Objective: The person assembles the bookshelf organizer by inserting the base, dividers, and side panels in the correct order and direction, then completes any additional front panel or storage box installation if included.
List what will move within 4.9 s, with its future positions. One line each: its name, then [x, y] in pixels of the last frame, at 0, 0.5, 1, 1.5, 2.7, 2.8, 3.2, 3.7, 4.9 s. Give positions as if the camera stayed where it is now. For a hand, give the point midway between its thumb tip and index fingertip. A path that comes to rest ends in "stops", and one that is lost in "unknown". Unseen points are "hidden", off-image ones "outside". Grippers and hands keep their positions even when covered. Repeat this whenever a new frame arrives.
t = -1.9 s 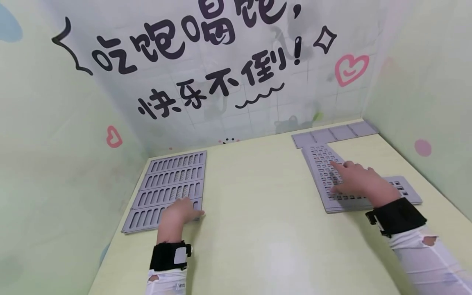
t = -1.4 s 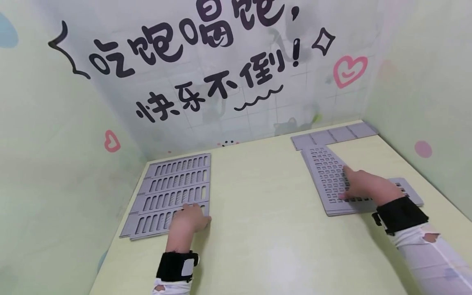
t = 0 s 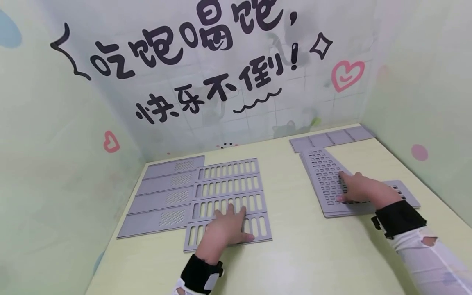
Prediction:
gray slotted base panel: [228, 202] [245, 211] [245, 210] [250, 210] [249, 207] [247, 207] [247, 207] [248, 210] [248, 211]
gray L-shaped perforated divider: [338, 184] [342, 181] [331, 144] [299, 135] [288, 138] [286, 138] [285, 138] [284, 139] [275, 144]
left hand: [242, 221] [261, 234] [260, 230] [265, 229] [267, 229] [266, 230] [263, 234] [262, 232] [242, 213]
right hand: [332, 186] [339, 182] [335, 146] [303, 134] [289, 138] [287, 138] [287, 137] [286, 136] [301, 148]

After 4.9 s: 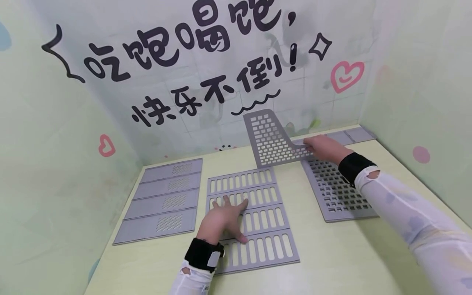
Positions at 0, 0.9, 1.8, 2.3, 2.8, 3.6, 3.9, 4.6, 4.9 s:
gray L-shaped perforated divider: [274, 147] [247, 150] [234, 153] [217, 156] stops
gray L-shaped perforated divider: [338, 189] [338, 189] [338, 189] [338, 189] [338, 189] [325, 188] [328, 190] [309, 150] [290, 159]
right hand: [301, 151] [278, 154] [274, 151] [260, 159] [315, 178] [319, 177] [323, 174] [315, 135] [300, 144]

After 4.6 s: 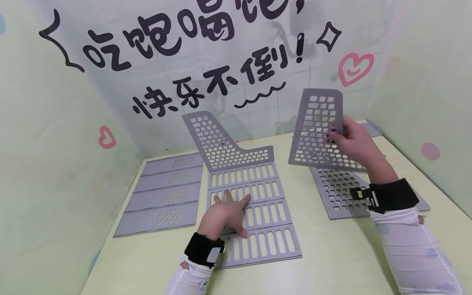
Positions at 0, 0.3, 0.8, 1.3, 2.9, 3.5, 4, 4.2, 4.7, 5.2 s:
gray slotted base panel: [249, 210] [249, 210] [249, 210] hidden [249, 210] [249, 208] [252, 208] [252, 208] [251, 203] [251, 194]
gray L-shaped perforated divider: [324, 141] [304, 150] [291, 154] [292, 153] [238, 163] [238, 161] [223, 164] [224, 163] [224, 151] [224, 151]
right hand: [322, 130] [306, 139] [296, 144] [297, 144] [284, 169] [290, 166] [276, 169] [276, 170] [292, 162] [323, 169]

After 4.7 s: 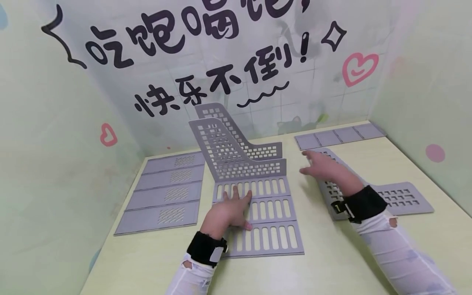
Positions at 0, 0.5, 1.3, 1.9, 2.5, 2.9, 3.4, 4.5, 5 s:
gray slotted base panel: [253, 203] [253, 194] [253, 190] [252, 187] [252, 188] [252, 187] [252, 186] hidden [251, 189]
gray L-shaped perforated divider: [341, 188] [344, 187] [340, 170] [319, 145] [308, 152] [306, 151] [309, 151] [268, 158] [261, 160]
left hand: [245, 209] [247, 203] [256, 217] stops
right hand: [295, 162] [326, 169] [322, 146] [315, 123] [303, 132] [301, 133] [324, 161] [308, 167] [308, 168]

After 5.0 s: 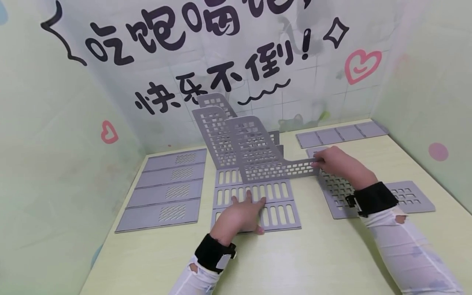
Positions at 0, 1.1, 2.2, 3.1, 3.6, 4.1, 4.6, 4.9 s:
gray L-shaped perforated divider: [262, 158] [233, 165] [231, 156] stops
gray L-shaped perforated divider: [341, 188] [341, 188] [344, 190] [347, 172] [333, 147] [324, 144] [317, 159] [317, 161]
left hand: [259, 214] [259, 214] [257, 206] [227, 209] stops
right hand: [309, 166] [278, 170] [325, 171] [330, 145] [328, 125] [324, 133] [316, 146] [315, 151]

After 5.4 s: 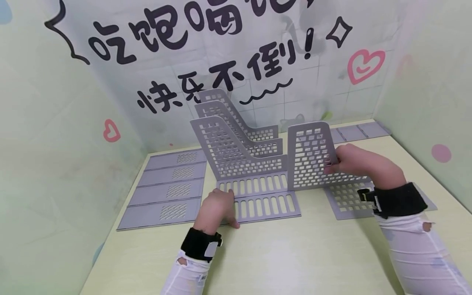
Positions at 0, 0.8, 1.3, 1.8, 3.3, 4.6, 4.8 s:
gray slotted base panel: [254, 182] [253, 183] [253, 184] [253, 183] [254, 200] stops
gray L-shaped perforated divider: [317, 165] [306, 167] [292, 168] [293, 167] [262, 173] [232, 177] [232, 177]
left hand: [228, 208] [222, 204] [221, 206] [221, 213] [216, 212] [221, 202] [220, 203]
right hand: [319, 173] [309, 177] [301, 179] [312, 180] [287, 184] [253, 187] [253, 186]

